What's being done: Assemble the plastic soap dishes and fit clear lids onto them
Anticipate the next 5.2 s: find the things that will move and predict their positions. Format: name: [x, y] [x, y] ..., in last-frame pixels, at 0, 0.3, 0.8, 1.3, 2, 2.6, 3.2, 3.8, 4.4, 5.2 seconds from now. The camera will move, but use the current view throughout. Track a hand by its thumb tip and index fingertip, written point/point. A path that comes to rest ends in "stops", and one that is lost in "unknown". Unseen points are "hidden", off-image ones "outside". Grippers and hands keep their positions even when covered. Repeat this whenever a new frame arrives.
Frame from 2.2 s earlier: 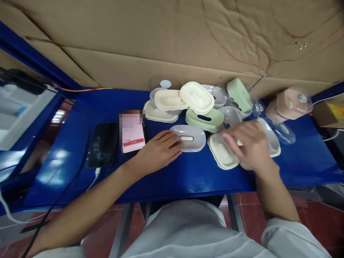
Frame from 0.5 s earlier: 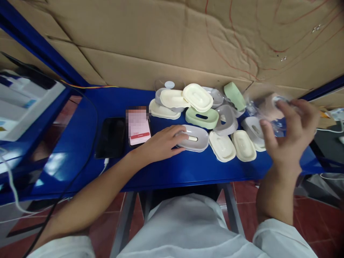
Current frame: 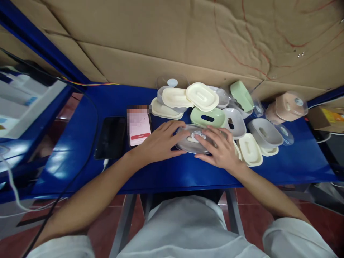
grey soap dish with cream base: [191, 140] [192, 139] [193, 140] [194, 140] [192, 139] [184, 132] [128, 94] [133, 94] [127, 95] [127, 95]
clear lid with sticker: [193, 138] [193, 137] [194, 137] [195, 138] [193, 136] [184, 127] [126, 89] [130, 90] [126, 89] [126, 89]
green slotted soap tray: [207, 118] [207, 118] [207, 118] [207, 118] [207, 118] [207, 118] [189, 133] [187, 136] [180, 123] [188, 130]
cream soap dish base: [202, 96] [202, 96] [202, 96] [202, 96] [202, 96] [202, 96] [202, 96] [201, 97] [208, 113] [188, 139]
left hand: [185, 149]/[190, 134] [185, 148]/[190, 135] [186, 149]/[191, 136] [185, 149]/[192, 136] [184, 148]/[191, 137] [183, 146]/[186, 127] [132, 108]/[118, 87] [129, 101]/[126, 83] [170, 135]/[174, 131] [181, 141]/[183, 141]
right hand: [195, 153]/[194, 136] [195, 152]/[191, 132] [198, 154]/[194, 134] [199, 153]/[195, 135] [199, 155]/[196, 137] [211, 144]/[208, 126] [202, 149]/[195, 145] [208, 124]/[203, 112] [208, 133]/[207, 129] [196, 144]/[187, 138]

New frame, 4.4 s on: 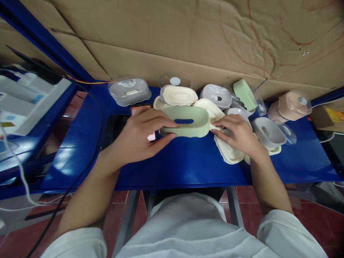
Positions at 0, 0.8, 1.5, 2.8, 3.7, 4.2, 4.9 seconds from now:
green slotted soap tray: [184, 121] [191, 129] [190, 130] [193, 135] [190, 136] [190, 136] [121, 80]
cream soap dish base: [210, 112] [191, 138] [191, 141] hidden hidden hidden hidden
clear lid with sticker: [175, 81] [175, 81] [175, 84] [198, 133] [191, 134] [192, 134] [116, 74]
left hand: [174, 133]/[178, 129] [184, 140]/[186, 139] [184, 140]/[184, 140] [185, 146]/[194, 125] [186, 146]/[191, 124] [187, 149]/[193, 125] [127, 93]/[103, 66]
right hand: [211, 132]/[209, 128] [199, 143]/[189, 137] [183, 76]/[187, 78] [201, 155]/[190, 147] [198, 152]/[188, 137] [196, 153]/[187, 139] [201, 141]/[198, 121]

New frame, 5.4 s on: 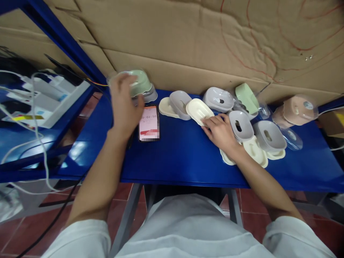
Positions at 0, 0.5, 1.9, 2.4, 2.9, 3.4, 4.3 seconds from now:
cream soap dish base: [199, 112] [193, 139] [195, 145] [195, 146] hidden hidden hidden
grey slotted soap tray: [180, 104] [183, 109] [195, 133] [195, 134] [196, 137] [191, 136] [174, 99]
clear lid with sticker: [293, 139] [293, 139] [289, 141] [293, 150] [199, 133] [192, 133] [174, 94]
cream soap dish base: [168, 108] [168, 108] [168, 108] [168, 108] [168, 108] [168, 108] [184, 121]
left hand: [151, 97]/[141, 78] [176, 117]/[180, 115] [184, 142]/[189, 141] [185, 143]/[190, 142] [188, 147]/[194, 119] [186, 145]/[192, 120] [175, 105]/[164, 85]
right hand: [204, 126]/[201, 123] [198, 147]/[194, 136] [284, 143]/[287, 133] [282, 148]/[298, 142] [203, 147]/[200, 130] [195, 148]/[192, 128] [184, 140]/[180, 128]

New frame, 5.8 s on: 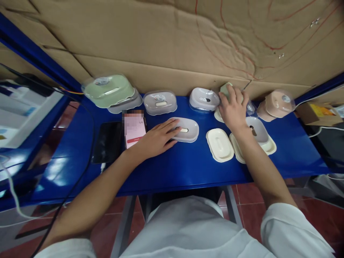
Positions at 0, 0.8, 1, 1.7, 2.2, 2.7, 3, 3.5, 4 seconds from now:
grey slotted soap tray: [182, 129] [183, 132] [180, 131] [180, 132] [178, 131] [177, 132] [177, 131] [156, 97] [155, 93]
clear lid with sticker: [248, 108] [181, 128] [178, 128] [177, 129] [176, 128] [176, 129] [177, 128] [153, 92] [153, 87]
grey slotted soap tray: [205, 98] [205, 98] [205, 98] [205, 98] [205, 98] [205, 98] [205, 98] [199, 105] [186, 124]
left hand: [176, 140]/[182, 129] [181, 145]/[180, 117] [180, 144]/[178, 118] [177, 144]/[177, 121] [177, 143]/[177, 119] [178, 144]/[178, 120] [177, 144]/[178, 119] [158, 111]/[144, 87] [171, 126]/[174, 113]
right hand: [221, 105]/[220, 94] [185, 142]/[175, 134] [187, 140]/[172, 134] [183, 143]/[173, 135] [185, 141]/[173, 131] [184, 142]/[173, 135] [183, 142]/[172, 134] [202, 120]/[198, 114] [193, 132]/[185, 127]

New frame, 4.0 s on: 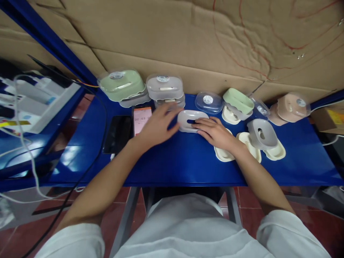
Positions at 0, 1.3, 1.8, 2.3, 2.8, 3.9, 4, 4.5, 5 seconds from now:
grey slotted soap tray: [192, 121] [184, 109] [184, 113] [186, 108] [187, 113] stops
green slotted soap tray: [238, 101] [238, 101] [238, 101] [194, 126] [212, 154] [210, 136] [205, 133] [191, 131] [188, 132]
cream soap dish base: [224, 150] [224, 150] [208, 145] [212, 155] [202, 157] [198, 141] [193, 138] [184, 141] [185, 140]
left hand: [179, 122]/[182, 109] [179, 122]/[181, 116] [181, 125]/[183, 119] [180, 122]/[183, 113] [183, 125]/[184, 117] [182, 125]/[184, 116] [182, 126]/[184, 116] [182, 125]/[184, 116] [183, 127]/[185, 121]
right hand: [199, 130]/[192, 124] [210, 127]/[210, 130] [197, 148]/[203, 147] [200, 134]/[199, 133] [206, 171]/[207, 166] [211, 151]/[206, 138] [207, 148]/[201, 137] [191, 143]/[185, 131] [194, 144]/[187, 132]

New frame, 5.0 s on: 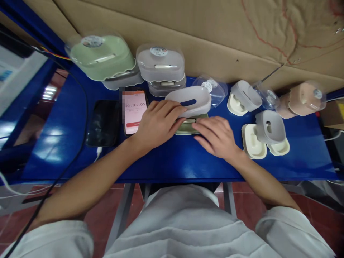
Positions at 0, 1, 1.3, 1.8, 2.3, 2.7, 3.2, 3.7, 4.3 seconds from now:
grey slotted soap tray: [188, 102] [196, 101] [196, 101] [196, 101] [196, 101] [196, 101] [215, 124] [202, 133] [200, 130]
green slotted soap tray: [190, 125] [191, 122] [192, 125] [190, 125] [190, 126] [188, 129] [181, 103] stops
cream soap dish base: [185, 133] [194, 132] hidden hidden hidden hidden hidden hidden hidden
clear lid with sticker: hidden [236, 96] [196, 125] [192, 122] [190, 122] [185, 125] [180, 99] stops
grey slotted soap tray: [246, 95] [246, 95] [246, 95] [246, 95] [246, 95] [246, 95] [246, 95] [247, 100] [238, 102]
clear plastic lid: hidden hidden [273, 98] [273, 98] [273, 98] [273, 98] [273, 98] [273, 98] [259, 97]
left hand: [184, 119]/[186, 111] [187, 133]/[185, 115] [185, 139]/[186, 104] [185, 139]/[189, 106] [186, 142]/[191, 108] [178, 140]/[184, 112] [179, 116]/[177, 94] [190, 145]/[196, 135] [189, 141]/[195, 133]
right hand: [196, 138]/[189, 125] [233, 109]/[239, 92] [206, 140]/[203, 123] [197, 141]/[191, 121] [196, 141]/[188, 124] [207, 130]/[195, 115] [208, 140]/[205, 132] [243, 109]/[245, 99] [260, 107]/[258, 94]

